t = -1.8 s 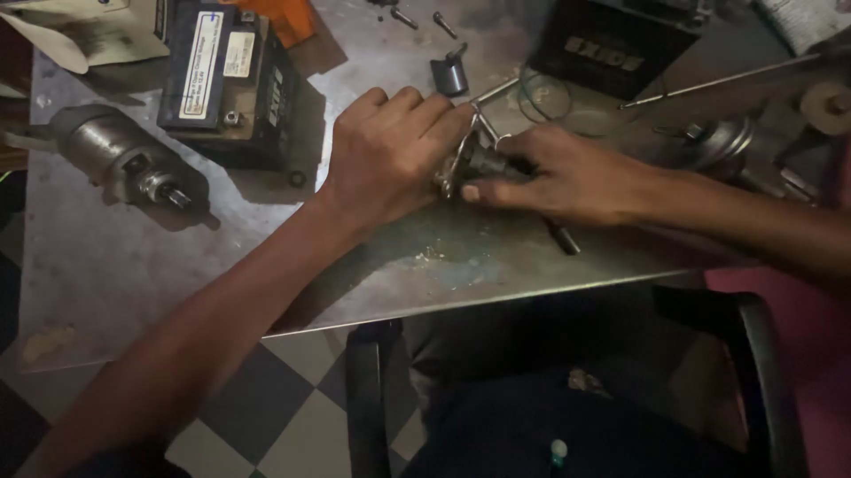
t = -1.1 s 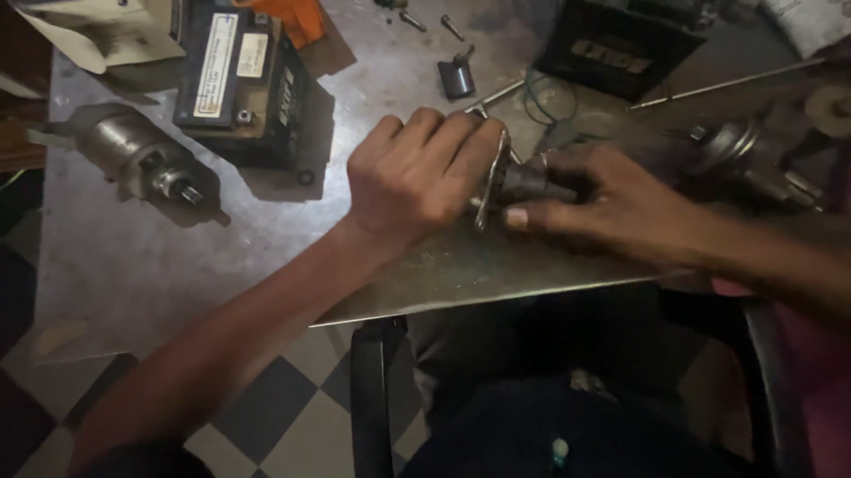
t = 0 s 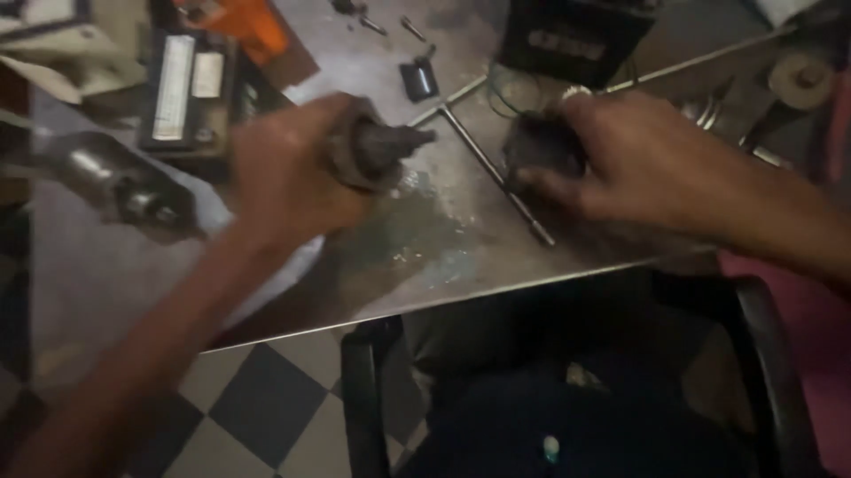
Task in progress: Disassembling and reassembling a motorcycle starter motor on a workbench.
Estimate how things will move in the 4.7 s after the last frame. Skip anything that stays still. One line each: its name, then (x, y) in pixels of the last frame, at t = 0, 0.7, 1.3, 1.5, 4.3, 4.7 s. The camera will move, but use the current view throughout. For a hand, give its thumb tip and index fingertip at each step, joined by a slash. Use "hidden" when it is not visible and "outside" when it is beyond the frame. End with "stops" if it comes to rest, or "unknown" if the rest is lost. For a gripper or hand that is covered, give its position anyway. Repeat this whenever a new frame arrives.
silver cylindrical motor housing: (343, 146) (473, 254) (514, 254) (517, 264) (488, 164) (498, 160)
dark worn armature: (390, 142) (513, 252) hidden hidden (535, 161) (547, 148)
dark curved magnet piece: (539, 143) (515, 113) stops
left hand: (395, 168)/(368, 120) (441, 273)/(462, 232) (508, 193)/(527, 174) (503, 210)/(525, 190) (522, 190)/(504, 118) (501, 180)/(503, 133)
right hand: (530, 177)/(566, 131) (520, 295)/(559, 263) (560, 253)/(557, 284) (544, 276)/(552, 299) unknown

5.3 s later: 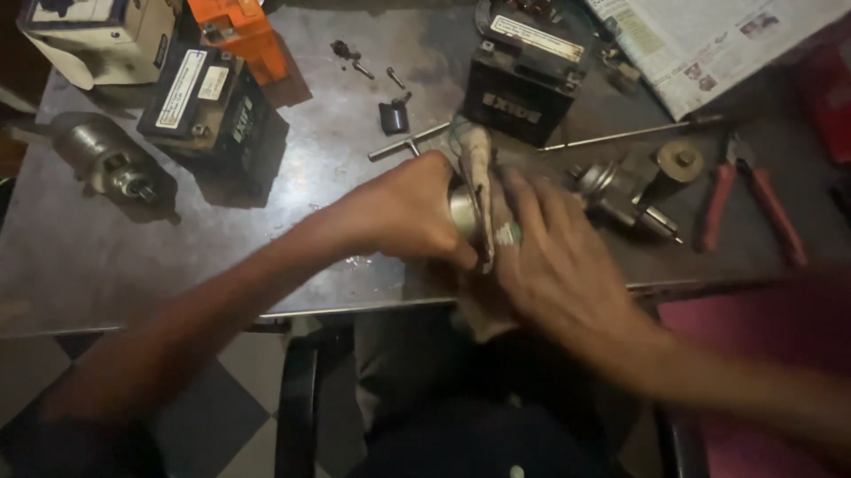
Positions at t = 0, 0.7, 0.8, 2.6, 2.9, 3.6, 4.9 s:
silver cylindrical motor housing: (465, 215) (499, 282) (505, 279) (390, 253) (303, 261) (306, 307) (311, 306)
dirty beige rag: (485, 219) (524, 202) (527, 192) hidden hidden hidden hidden
dark curved magnet piece: (480, 166) (480, 166) (480, 166) (480, 166) (480, 166) hidden (512, 150)
left hand: (470, 263)/(471, 197) (521, 335)/(512, 338) (524, 344)/(508, 345) (435, 264)/(404, 220) (356, 245)/(305, 230) (337, 296)/(290, 270) (336, 286)/(308, 266)
right hand: (509, 249)/(503, 183) (567, 233)/(568, 205) (577, 226)/(585, 201) unknown

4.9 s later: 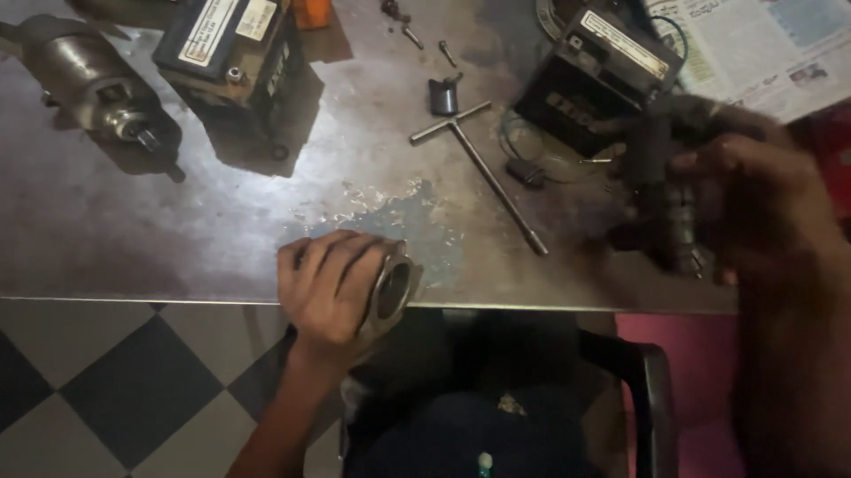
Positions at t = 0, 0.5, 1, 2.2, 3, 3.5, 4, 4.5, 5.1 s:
silver cylindrical motor housing: (380, 289) (384, 293) (386, 260) (429, 292) (401, 210) (488, 150) stops
dark worn armature: (661, 193) (623, 165) outside hidden hidden hidden hidden hidden hidden
shiny curved magnet piece: (443, 96) (443, 96) (443, 96) (443, 96) (443, 96) (443, 96) (443, 78) (430, 66) (406, 74)
dark curved magnet piece: (648, 149) (600, 132) hidden hidden hidden hidden hidden hidden hidden
dark tapered magnet fragment: (525, 173) (525, 173) hidden (553, 155) (399, 119) hidden hidden hidden hidden
left hand: (410, 269)/(384, 244) (412, 273)/(394, 246) (399, 242)/(391, 224) (424, 280)/(399, 236) (436, 234)/(387, 174) (493, 96)/(461, 41) (459, 92)/(437, 56) (435, 92)/(422, 58) (390, 69)/(370, 33)
right hand: (675, 173)/(634, 134) (640, 97)/(607, 97) outside (569, 178)/(574, 150) (404, 101)/(391, 83) (541, 0)/outside (664, 230)/(632, 205) (518, 78)/(511, 67) (491, 37)/(490, 11)

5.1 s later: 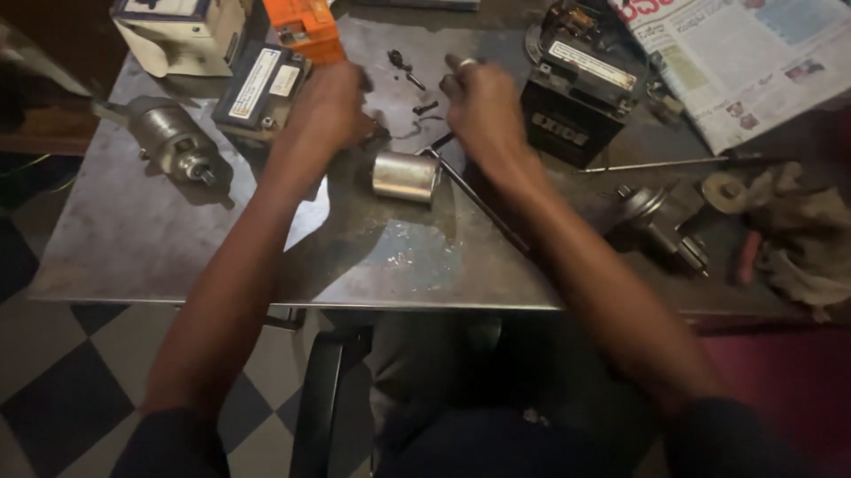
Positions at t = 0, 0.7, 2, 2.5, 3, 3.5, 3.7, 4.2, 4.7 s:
silver cylindrical motor housing: (406, 177) (487, 259) (511, 268) (499, 256) (489, 275) (487, 268) (483, 249) (455, 201) (561, 167)
T-handle socket wrench: (468, 194) (493, 216) (486, 201) (455, 183) stops
shiny curved magnet piece: (387, 121) (356, 135) stops
dark tapered magnet fragment: hidden (418, 228) (418, 228) (410, 216) (393, 225) (289, 221) (248, 220) (269, 222) (269, 222)
left hand: (371, 117)/(356, 91) (519, 196)/(499, 168) (465, 170)/(473, 161) (398, 225)/(406, 205) (342, 217)/(338, 196) (307, 217)/(301, 212) (269, 222)/(242, 187) (252, 250)/(230, 230) (438, 309)/(418, 262)
right hand: (449, 84)/(449, 64) (501, 304)/(474, 257) (523, 319)/(492, 291) (509, 299)/(492, 264) (490, 295)/(485, 257) (489, 298)/(484, 256) (475, 279)/(470, 209) (436, 235)/(457, 158) (543, 208)/(558, 149)

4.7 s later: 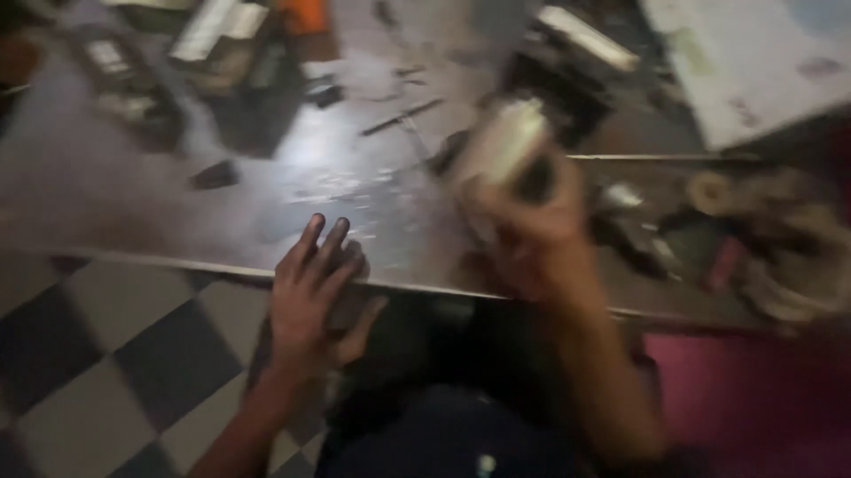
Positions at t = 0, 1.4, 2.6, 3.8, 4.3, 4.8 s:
silver cylindrical motor housing: (503, 153) (680, 216) (554, 191) (556, 235) stops
motor end housing with copper-wound armature: (636, 223) (441, 271) (396, 226) (326, 207) (407, 120) (420, 113)
left hand: (371, 293)/(350, 242) (399, 347)/(426, 226) (413, 279)/(380, 181) (356, 267)/(322, 170) (425, 178)/(401, 79) (422, 157)/(392, 77)
right hand: (478, 197)/(507, 133) (752, 220)/(703, 197) (607, 183)/(569, 162) (460, 183)/(471, 170) (542, 51)/(544, 24) (495, 87)/(491, 55)

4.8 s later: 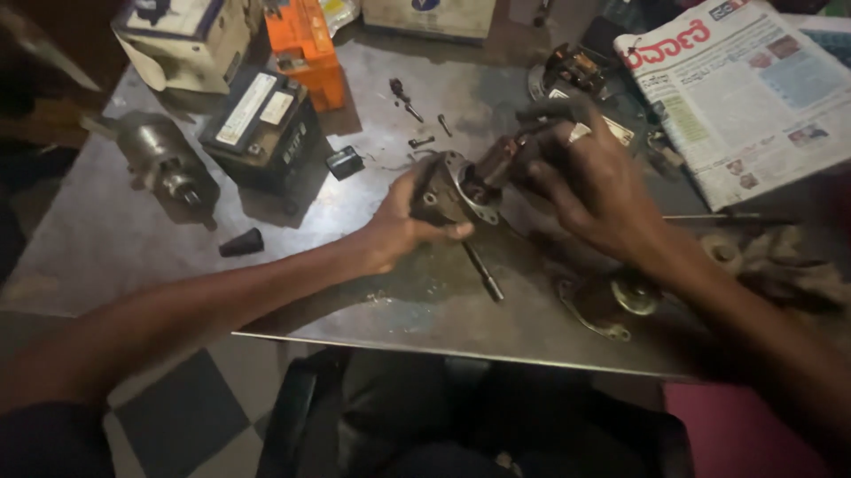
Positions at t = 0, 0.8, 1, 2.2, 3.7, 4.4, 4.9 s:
motor end housing with copper-wound armature: (463, 190) (471, 208) (473, 208) (477, 234) (472, 234) (475, 247) (480, 252)
left hand: (464, 227)/(433, 155) (451, 251)/(462, 196) (446, 249)/(470, 220) (451, 277)/(489, 216) (442, 271)/(470, 212) (444, 286)/(480, 220) (447, 289)/(479, 217)
right hand: (535, 170)/(531, 145) (511, 240)/(504, 177) (506, 253)/(499, 178) (493, 267)/(475, 166) (512, 256)/(499, 164) (504, 275)/(489, 169) (498, 279)/(475, 172)

